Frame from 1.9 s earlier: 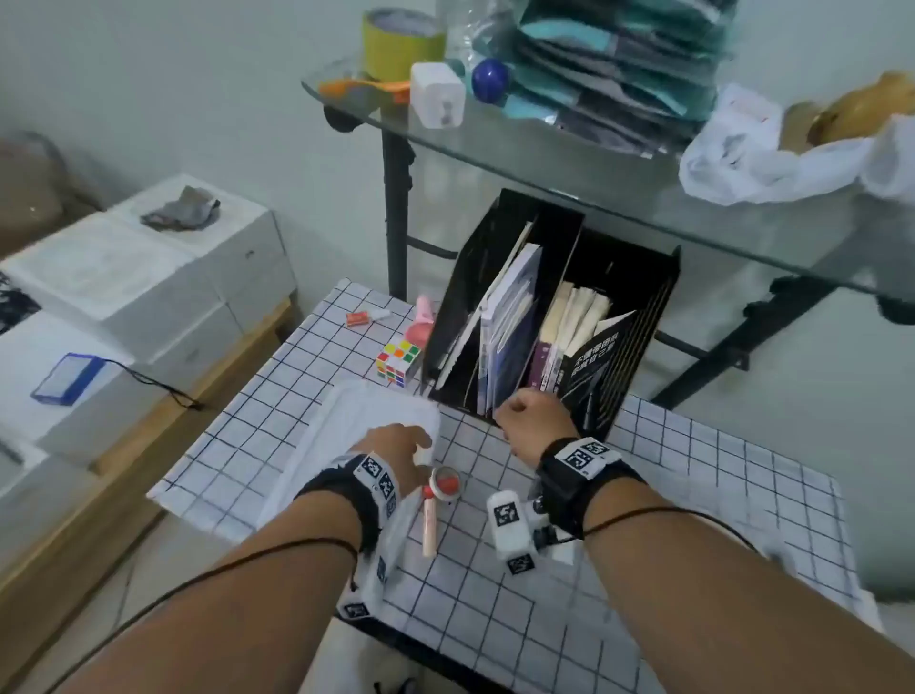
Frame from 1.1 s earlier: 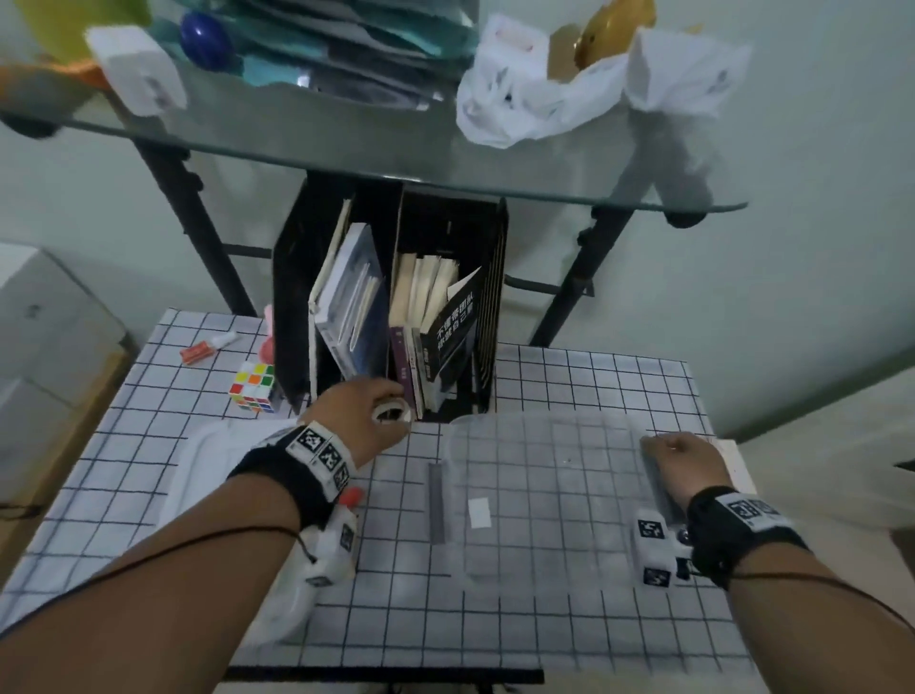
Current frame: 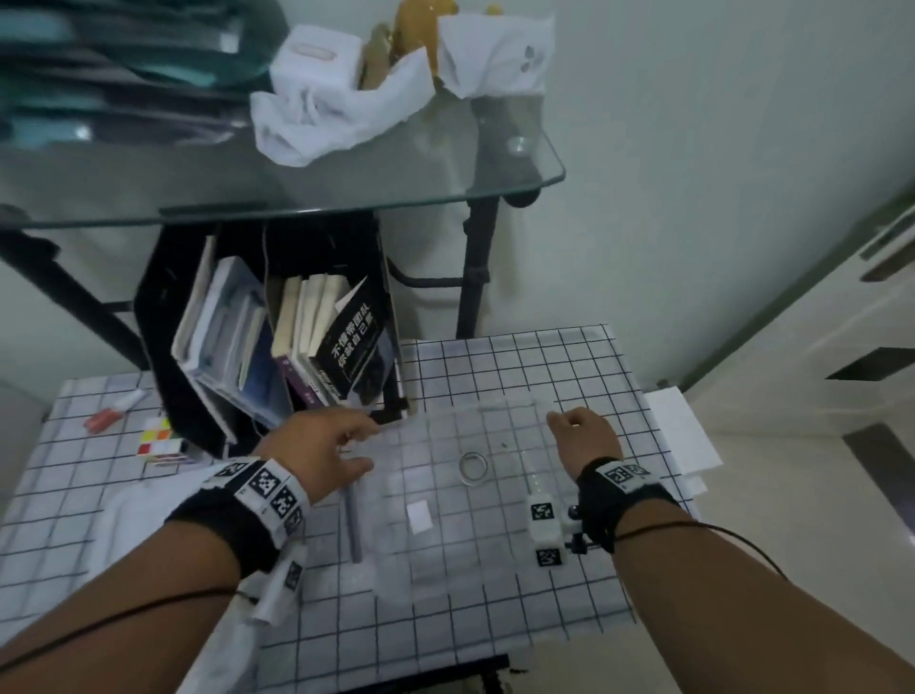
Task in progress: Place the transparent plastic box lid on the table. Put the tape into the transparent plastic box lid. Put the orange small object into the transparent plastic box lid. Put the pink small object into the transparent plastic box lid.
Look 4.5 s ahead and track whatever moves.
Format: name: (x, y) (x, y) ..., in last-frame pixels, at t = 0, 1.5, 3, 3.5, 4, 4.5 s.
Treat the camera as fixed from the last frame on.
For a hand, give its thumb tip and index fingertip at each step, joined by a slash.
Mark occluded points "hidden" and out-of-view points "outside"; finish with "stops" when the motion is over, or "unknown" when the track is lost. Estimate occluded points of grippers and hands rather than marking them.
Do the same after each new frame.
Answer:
small orange cap: hidden (446, 429) (514, 543) stops
small pink stick: hidden hidden (277, 589) (293, 574) (285, 471) (447, 458)
left hand: (374, 463)/(380, 429) (455, 435)/(448, 428) (268, 560)/(279, 540) (278, 573)/(287, 558) (276, 482)/(275, 475) (429, 466)/(424, 457)

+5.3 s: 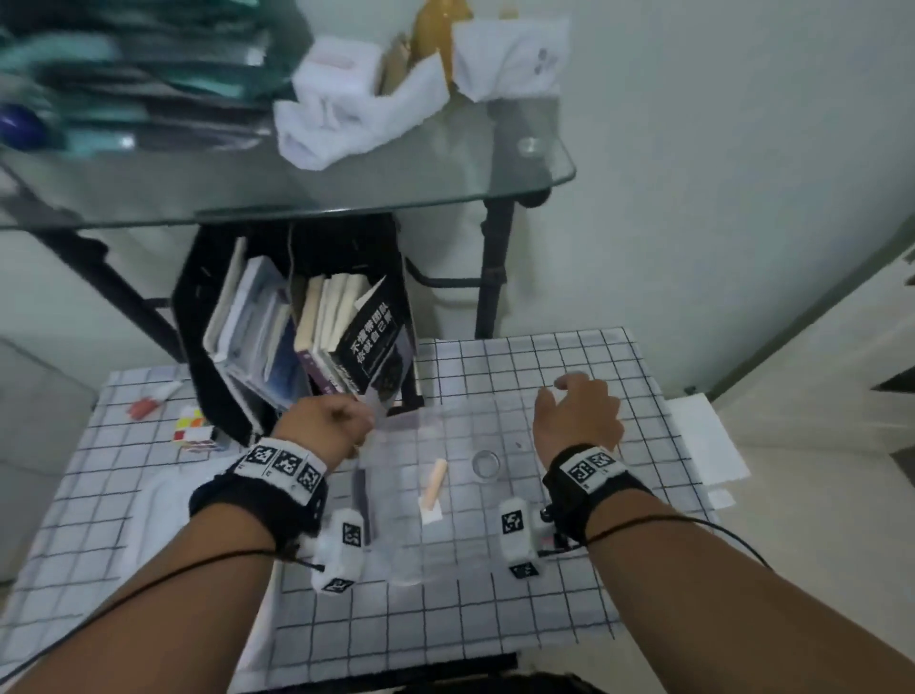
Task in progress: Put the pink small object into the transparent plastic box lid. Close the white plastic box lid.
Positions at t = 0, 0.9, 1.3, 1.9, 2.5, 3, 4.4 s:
white plastic box lid with grey handle: (193, 537) (169, 589) (178, 577) (167, 599) (196, 558) (327, 512) (476, 476)
left hand: (371, 418)/(374, 427) outside outside outside (52, 646)/(42, 673) (194, 537)/(197, 560) (385, 447)/(368, 439)
right hand: (546, 386)/(558, 384) (201, 486)/(219, 484) (193, 488)/(201, 464) (192, 483)/(201, 465) (236, 425)/(277, 418) (390, 395)/(416, 402) (570, 418)/(584, 418)

